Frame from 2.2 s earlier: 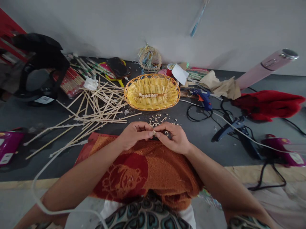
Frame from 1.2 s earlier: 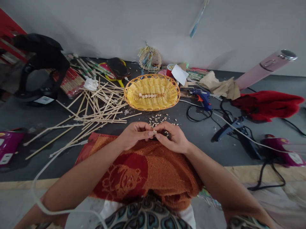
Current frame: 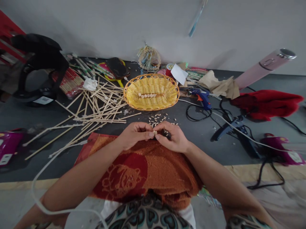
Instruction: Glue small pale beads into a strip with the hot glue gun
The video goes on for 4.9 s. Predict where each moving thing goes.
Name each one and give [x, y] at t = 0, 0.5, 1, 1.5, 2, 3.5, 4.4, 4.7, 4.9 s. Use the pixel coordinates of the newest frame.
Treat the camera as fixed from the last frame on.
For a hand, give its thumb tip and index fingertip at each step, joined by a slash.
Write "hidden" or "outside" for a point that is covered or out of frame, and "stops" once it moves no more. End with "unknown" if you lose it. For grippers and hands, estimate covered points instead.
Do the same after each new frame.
small pale bead cluster: [155, 133] [154, 132] [151, 135] [152, 129] [157, 92] [157, 95] hidden hidden hidden
left hand: [154, 135]/[153, 135] [154, 133]/[153, 134] [151, 135]/[150, 138] [151, 132]/[149, 136] [148, 125]/[149, 130] [149, 127]/[151, 132] [150, 126]/[150, 131] [150, 127]/[150, 130] [151, 129]/[150, 128]
right hand: [157, 136]/[154, 132] [154, 137]/[151, 129] [152, 138]/[149, 131] [157, 133]/[153, 128] [161, 93]/[158, 93] [158, 96]/[158, 95] [157, 120]/[155, 121] [161, 122]/[156, 121] [170, 115]/[165, 113]

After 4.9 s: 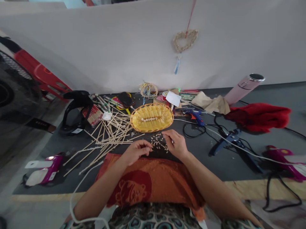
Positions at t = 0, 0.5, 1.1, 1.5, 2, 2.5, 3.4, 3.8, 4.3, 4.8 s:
left hand: [151, 149]/[151, 148] [148, 144]/[152, 142] [150, 141]/[151, 142] [152, 143]/[152, 145] [153, 145]/[153, 147] [153, 146]/[155, 143] [150, 145]/[154, 144] [150, 145]/[154, 143] [152, 144]/[154, 143] [154, 146]/[154, 149]
right hand: [165, 136]/[161, 135] [170, 135]/[162, 132] [163, 139]/[157, 135] [157, 146]/[153, 143] [157, 146]/[154, 145] [158, 144]/[156, 143] [163, 141]/[162, 142] [159, 142]/[160, 142] [158, 141]/[158, 142] [156, 146]/[154, 145]

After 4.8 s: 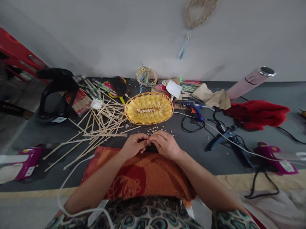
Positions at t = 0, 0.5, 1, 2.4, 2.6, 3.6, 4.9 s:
blue hot glue gun: [196, 109] [196, 109] [196, 109] [196, 109] [196, 109] [202, 107] [170, 138]
left hand: [151, 141]/[150, 143] [150, 140]/[150, 142] [150, 140]/[151, 141] [150, 141]/[150, 141] [150, 140]/[150, 139] [148, 139]/[148, 136] [143, 135]/[145, 134]
right hand: [153, 140]/[150, 140] [153, 141]/[150, 140] [154, 141]/[150, 139] [153, 140]/[149, 139] [152, 140]/[148, 138] [202, 110]/[203, 111] [173, 143]/[167, 146]

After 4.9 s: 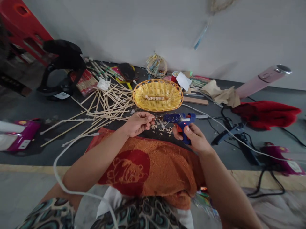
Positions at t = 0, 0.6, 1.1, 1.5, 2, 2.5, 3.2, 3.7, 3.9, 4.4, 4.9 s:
blue hot glue gun: [182, 122] [181, 122] [180, 122] [181, 121] [181, 121] [181, 121] [194, 117] [214, 101] [208, 102] stops
small pale bead cluster: [154, 118] [154, 118] [154, 118] [154, 118] [154, 118] [154, 118] [155, 119] [155, 120] [156, 120] [157, 122] [158, 124]
left hand: [152, 118]/[154, 118] [153, 119]/[154, 119] [153, 119]/[154, 120] [154, 120]/[153, 120] [154, 120]/[154, 119] [154, 120]/[154, 120] [154, 120]/[154, 120] [154, 120]/[154, 121] [154, 120]/[154, 121] [156, 123]/[156, 124] [158, 124]/[157, 125]
right hand: [186, 127]/[177, 131] [184, 128]/[177, 132] [184, 128]/[176, 133] [184, 128]/[176, 132] [183, 129]/[176, 131] [183, 129]/[176, 131] [198, 122]/[189, 124] [217, 98]/[206, 107] [208, 100]/[204, 108] [190, 111]/[187, 108] [170, 120]/[168, 120]

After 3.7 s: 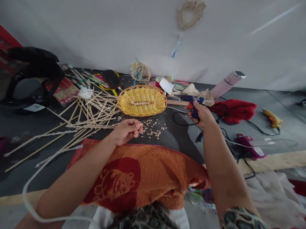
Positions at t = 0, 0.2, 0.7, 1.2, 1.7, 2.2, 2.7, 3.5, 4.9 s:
small pale bead cluster: [142, 125] [142, 125] [143, 127] [145, 129] [146, 129] stops
small pale bead: hidden hidden hidden hidden [153, 125] [148, 131] [148, 131] hidden hidden
small pale bead: hidden hidden hidden hidden hidden hidden hidden [154, 125] [148, 130]
left hand: [140, 126]/[141, 126] [141, 125]/[141, 126] [143, 128]/[142, 129] [144, 129]/[144, 130] [145, 130]/[146, 131] stops
right hand: [195, 100]/[188, 108] [189, 102]/[187, 109] [173, 114]/[171, 111] [157, 123]/[155, 124] [156, 125]/[154, 127] [151, 131]/[149, 132] [152, 131]/[149, 131] [155, 124]/[155, 125] [150, 132]/[149, 130]

